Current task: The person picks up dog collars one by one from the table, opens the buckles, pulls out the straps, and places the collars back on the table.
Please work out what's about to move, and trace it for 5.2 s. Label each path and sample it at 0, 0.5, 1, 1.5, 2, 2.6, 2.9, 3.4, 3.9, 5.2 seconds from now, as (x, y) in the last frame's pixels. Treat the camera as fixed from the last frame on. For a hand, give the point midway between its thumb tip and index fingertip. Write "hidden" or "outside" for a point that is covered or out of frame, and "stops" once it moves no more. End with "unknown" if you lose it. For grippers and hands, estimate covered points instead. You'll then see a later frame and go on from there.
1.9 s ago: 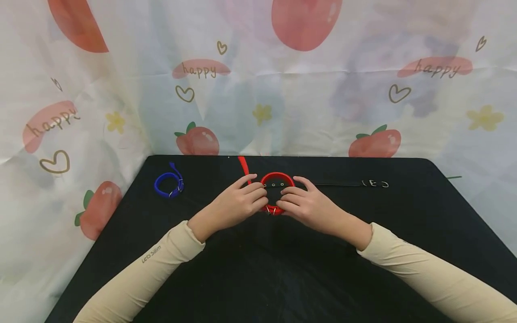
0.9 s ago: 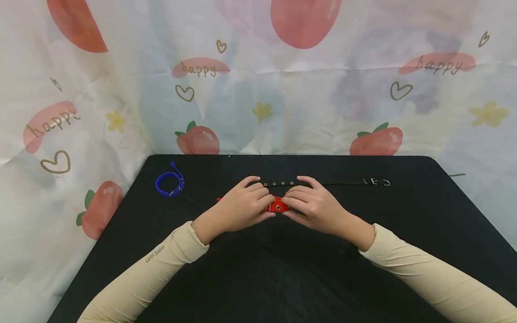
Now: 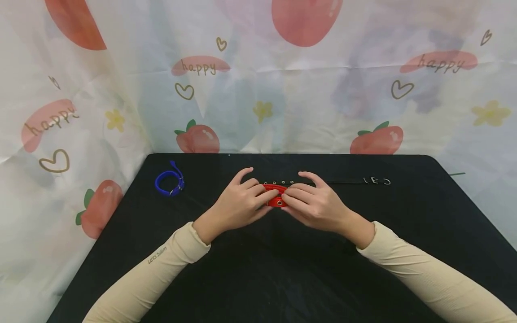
red dog collar: (275, 196) (281, 199) (278, 199) (277, 200) (283, 202) (287, 204) (287, 202) (281, 203) (276, 205) (274, 199)
right hand: (292, 202) (298, 200) (296, 198) (289, 203) (288, 212) (294, 210) (295, 208) (288, 205) stops

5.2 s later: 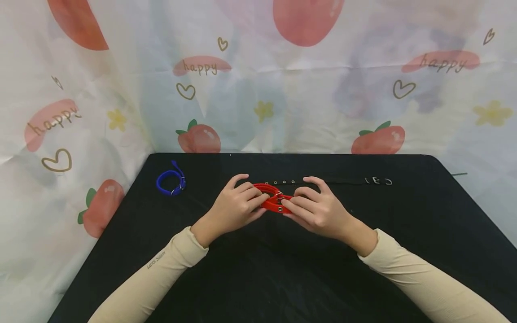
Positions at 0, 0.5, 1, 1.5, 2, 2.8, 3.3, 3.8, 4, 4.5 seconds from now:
red dog collar: (275, 198) (277, 200) (278, 200) (278, 213) (278, 209) (288, 209) (283, 207) (279, 207) (279, 207) (283, 207)
left hand: (277, 200) (280, 201) (278, 201) (283, 213) (275, 204) (283, 205) (283, 204) (288, 207) (287, 206) (285, 204)
right hand: (291, 206) (291, 211) (289, 219) (294, 205) (296, 209) (302, 204) (295, 205) (293, 207) (293, 206) (297, 205)

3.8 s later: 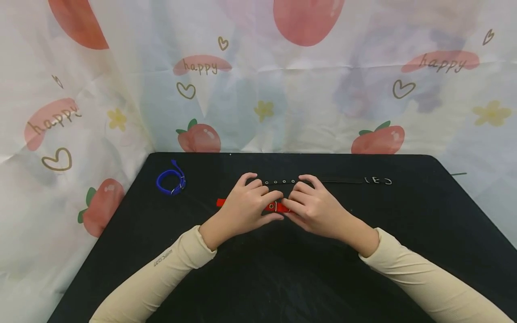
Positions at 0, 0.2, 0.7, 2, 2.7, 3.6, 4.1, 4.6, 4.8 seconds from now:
red dog collar: (279, 206) (280, 206) (284, 207) (282, 207) (288, 207) (276, 199) (279, 194) (278, 198) (277, 198)
left hand: (289, 206) (287, 206) (286, 203) (287, 206) (283, 205) stops

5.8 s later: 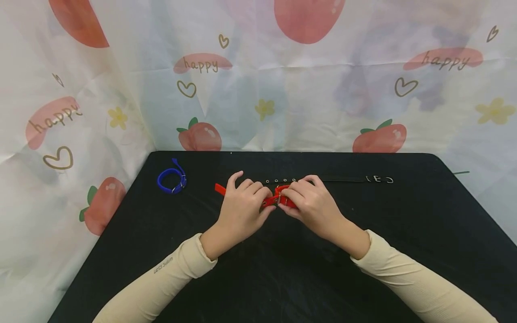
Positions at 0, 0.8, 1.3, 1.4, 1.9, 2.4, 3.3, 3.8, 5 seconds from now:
left hand: (280, 200) (281, 203) (286, 201) (286, 200) (283, 197) (282, 198) (274, 200) (267, 194) (278, 199)

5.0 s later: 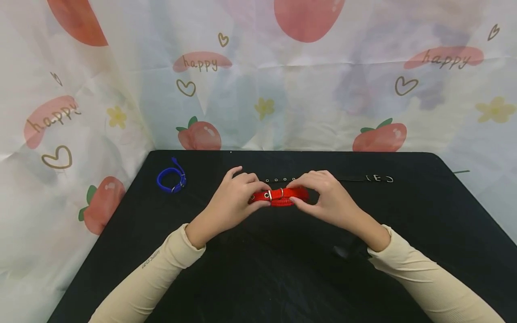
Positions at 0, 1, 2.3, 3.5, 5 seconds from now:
right hand: (299, 195) (289, 202) (289, 200) (287, 200) (298, 201)

